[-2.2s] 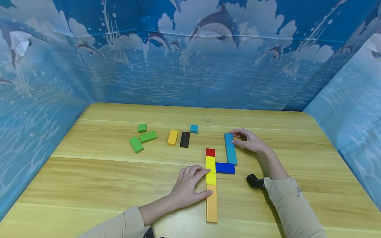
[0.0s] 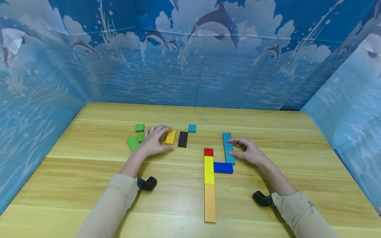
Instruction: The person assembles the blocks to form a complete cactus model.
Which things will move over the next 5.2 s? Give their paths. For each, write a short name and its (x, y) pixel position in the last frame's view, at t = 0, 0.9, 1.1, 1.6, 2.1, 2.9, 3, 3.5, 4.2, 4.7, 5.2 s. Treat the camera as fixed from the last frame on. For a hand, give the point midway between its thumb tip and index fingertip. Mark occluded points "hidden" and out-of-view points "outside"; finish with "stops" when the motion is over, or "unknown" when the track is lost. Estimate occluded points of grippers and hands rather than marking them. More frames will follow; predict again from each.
short orange rectangular block: (171, 137) (170, 137) (170, 137) (184, 131) (201, 134) (208, 137) (208, 137) (208, 138) (208, 140) stops
left hand: (179, 137) (176, 137) (177, 138) (190, 132) (207, 134) (214, 137) (214, 137) (214, 134) (214, 138) (214, 138) (212, 134)

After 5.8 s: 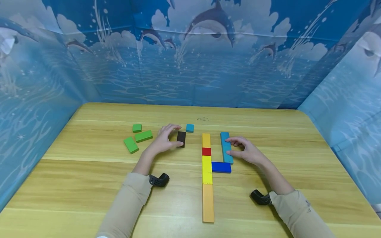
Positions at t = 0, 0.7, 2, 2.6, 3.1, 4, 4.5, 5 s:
black rectangular block: (181, 139) (181, 139) (202, 123) (203, 124) (204, 124) (205, 127) stops
left hand: (189, 135) (186, 138) (207, 123) (208, 123) (207, 120) (209, 123) (209, 124) (201, 120)

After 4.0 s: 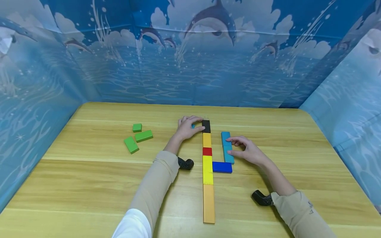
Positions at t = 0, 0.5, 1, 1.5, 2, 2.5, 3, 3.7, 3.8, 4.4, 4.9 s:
small light blue square block: (193, 126) (193, 126) (193, 126) (193, 126) (190, 128) (196, 118) (198, 117) (201, 117) (201, 117) (205, 118) (206, 118)
left hand: (210, 123) (210, 123) (202, 120) (196, 126) (196, 127) (201, 118) (203, 116) (208, 119) (209, 119) (213, 120) (213, 120)

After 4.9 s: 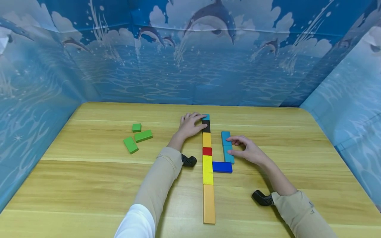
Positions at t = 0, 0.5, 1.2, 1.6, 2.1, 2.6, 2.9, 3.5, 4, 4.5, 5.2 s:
green rectangular block: (131, 145) (131, 145) (131, 145) (131, 145) (131, 145) (131, 144) (131, 145) (132, 147) (140, 138) (172, 137) (192, 144)
left hand: (213, 120) (212, 119) (195, 118) (174, 126) (142, 135) (135, 141) (136, 143) (135, 146) (143, 139) (173, 138) (194, 145)

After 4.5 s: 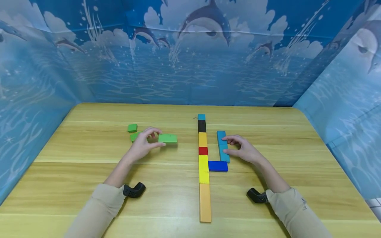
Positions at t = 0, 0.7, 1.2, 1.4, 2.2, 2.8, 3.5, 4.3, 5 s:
green rectangular block: (168, 138) (187, 145) (189, 146) stops
green rectangular block: (135, 138) (135, 138) (135, 138) (135, 138) (135, 138) (135, 138) (139, 138) (145, 140) (145, 143)
left hand: (169, 139) (189, 145) (192, 147) (192, 147) (192, 147) (163, 135) (148, 137) (152, 140) (153, 143)

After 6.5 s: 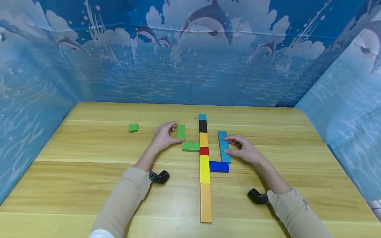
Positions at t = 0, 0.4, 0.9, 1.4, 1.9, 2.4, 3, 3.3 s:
left hand: (187, 132) (188, 132) (187, 129) (188, 131) (189, 132) (189, 132) (183, 127) (163, 122)

